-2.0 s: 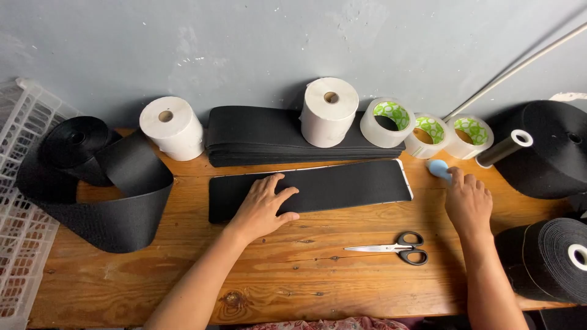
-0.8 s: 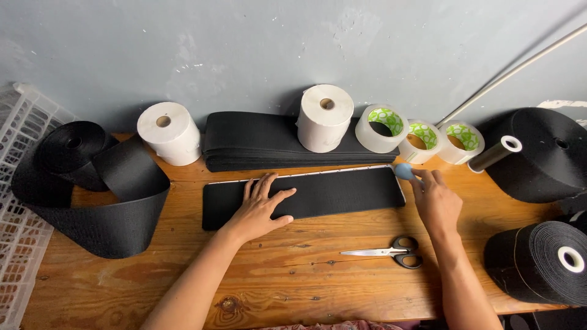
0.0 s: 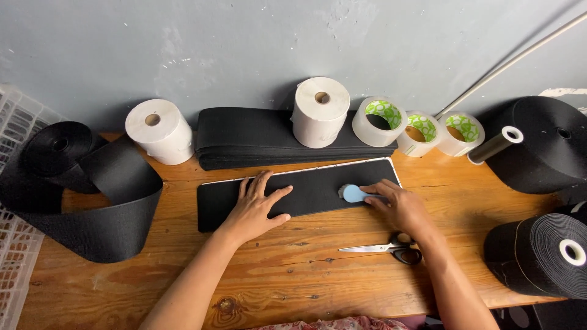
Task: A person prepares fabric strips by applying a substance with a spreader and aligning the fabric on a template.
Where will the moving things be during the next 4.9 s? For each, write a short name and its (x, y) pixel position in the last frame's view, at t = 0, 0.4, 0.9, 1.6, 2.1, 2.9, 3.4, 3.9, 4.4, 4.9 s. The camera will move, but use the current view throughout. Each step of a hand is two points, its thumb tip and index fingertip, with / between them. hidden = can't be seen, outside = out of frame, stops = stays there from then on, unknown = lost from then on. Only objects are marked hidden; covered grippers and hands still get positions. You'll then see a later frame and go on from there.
light blue brush spreader: (365, 195) (408, 181) (421, 175) (380, 175) (395, 168) (380, 170) (337, 188) (399, 175) (434, 196) (348, 177)
right hand: (367, 200)/(364, 190) (409, 188)/(409, 176) (417, 181)/(419, 168) (379, 182)/(379, 167) (393, 172)/(393, 165) (379, 175)/(379, 167) (339, 191)/(335, 184) (399, 185)/(398, 172) (432, 201)/(432, 194) (349, 181)/(347, 172)

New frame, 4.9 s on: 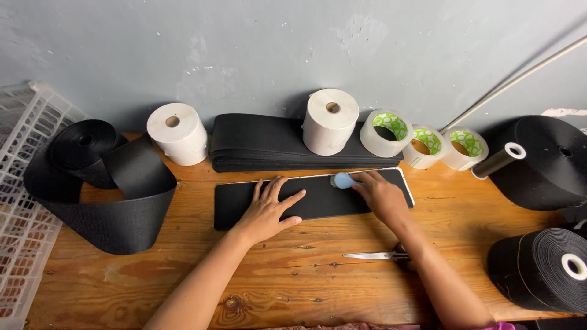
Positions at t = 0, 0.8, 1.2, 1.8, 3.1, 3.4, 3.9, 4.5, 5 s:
light blue brush spreader: (355, 184) (359, 183) (405, 175) (293, 190) (354, 208) (430, 206) (424, 193) (435, 181) (382, 178)
left hand: (300, 219)/(304, 192) (300, 218)/(305, 192) (303, 219)/(306, 190) (278, 217)/(269, 184) (274, 212)/(269, 184) (276, 212)/(270, 181) (271, 208)/(266, 182) (271, 209)/(265, 181) (261, 207)/(255, 175)
right hand: (356, 188)/(354, 179) (358, 186)/(359, 178) (405, 182)/(406, 172) (295, 194)/(291, 185) (359, 213)/(353, 205) (430, 211)/(432, 204) (425, 199)/(424, 191) (433, 188)/(435, 178) (386, 187)/(381, 172)

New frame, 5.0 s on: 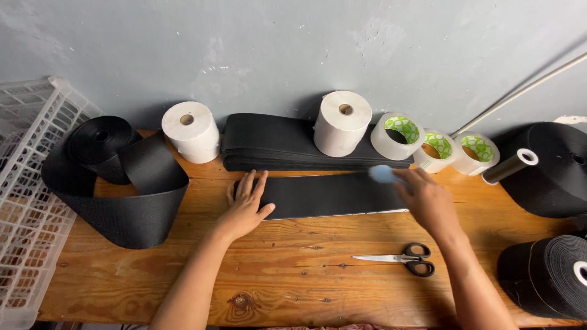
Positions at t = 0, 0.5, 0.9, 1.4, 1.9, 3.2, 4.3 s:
light blue brush spreader: (394, 179) (299, 190) (428, 181) (316, 191) (273, 194) (477, 206) (477, 206)
left hand: (273, 204)/(267, 172) (275, 206)/(264, 175) (276, 206)/(265, 176) (253, 202)/(250, 174) (250, 206)/(243, 172) (255, 210)/(250, 173) (236, 177)/(232, 171)
right hand: (397, 188)/(393, 173) (301, 193)/(298, 186) (427, 189)/(425, 180) (321, 196)/(314, 185) (284, 200)/(280, 193) (403, 191)/(415, 177) (420, 191)/(426, 189)

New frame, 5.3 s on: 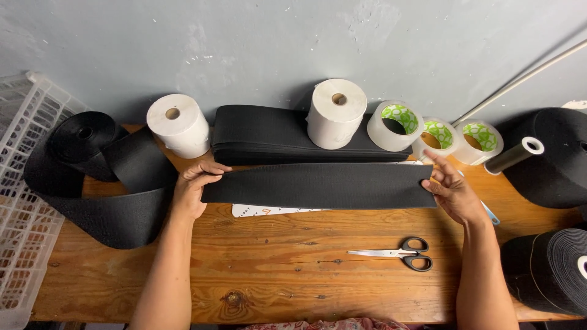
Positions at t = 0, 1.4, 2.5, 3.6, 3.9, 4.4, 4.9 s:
left hand: (219, 179)/(219, 175) (225, 177)/(227, 171) (241, 194)/(229, 169) (250, 212)/(243, 158) (251, 187)/(242, 168) (248, 184)/(240, 170) (246, 184)/(239, 171)
right hand: (424, 183)/(425, 151) (427, 182)/(421, 177) (423, 178)/(417, 174) (424, 180)/(422, 179) (423, 180)/(420, 175) (401, 197)/(410, 154) (397, 200)/(402, 157)

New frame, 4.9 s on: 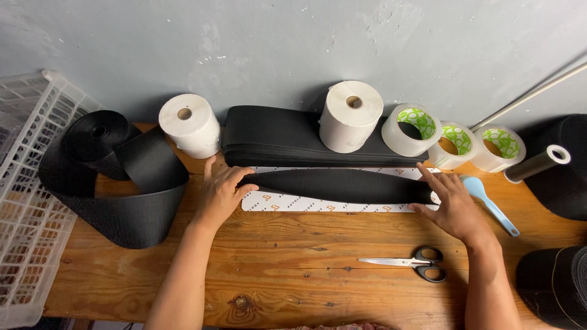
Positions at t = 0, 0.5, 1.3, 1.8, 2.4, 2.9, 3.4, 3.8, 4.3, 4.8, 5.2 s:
left hand: (258, 187)/(251, 173) (263, 186)/(255, 186) (277, 191)/(277, 176) (273, 189)/(269, 186) (279, 193)/(281, 176) (278, 200)/(282, 179) (283, 193)/(282, 190) (272, 193)/(275, 175) (262, 187)/(258, 180) (259, 211)/(262, 165) (253, 211)/(255, 181)
right hand: (412, 207)/(419, 163) (416, 191)/(415, 188) (405, 196)/(407, 188) (407, 194)/(405, 191) (407, 199)/(404, 187) (390, 213)/(392, 183) (389, 193)/(391, 191) (400, 204)/(397, 178) (411, 190)/(414, 183) (403, 215)/(407, 167) (411, 217)/(407, 192)

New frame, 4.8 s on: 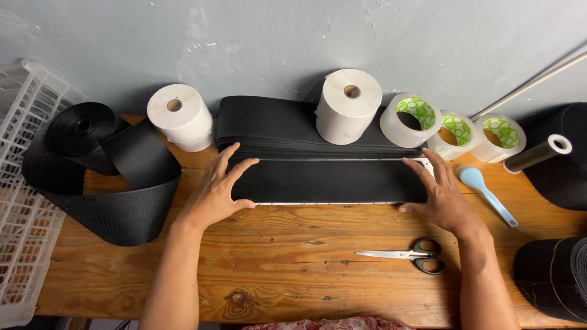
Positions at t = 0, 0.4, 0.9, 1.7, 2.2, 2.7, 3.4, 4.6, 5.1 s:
black fabric strip: (330, 181) (327, 181) (325, 182) (321, 182) (334, 179) (303, 127) (253, 92) (217, 88) (214, 86)
clear tape roll with green core: (411, 120) (411, 120) (411, 120) (411, 120) (411, 120) (411, 120) (413, 119) (349, 200) (351, 210)
left hand: (254, 207)/(256, 160) (247, 206)/(249, 176) (236, 191)/(226, 157) (238, 185)/(225, 155) (242, 184)/(220, 157) (260, 163)/(258, 133) (234, 114)/(228, 103) (219, 101)/(215, 92) (209, 99)/(201, 86)
right hand: (400, 208)/(404, 159) (409, 210)/(404, 185) (415, 191)/(414, 181) (418, 179)/(417, 176) (451, 173)/(447, 167) (443, 155)/(442, 151) (418, 144)/(437, 118) (358, 227)/(357, 212) (338, 138)/(354, 91)

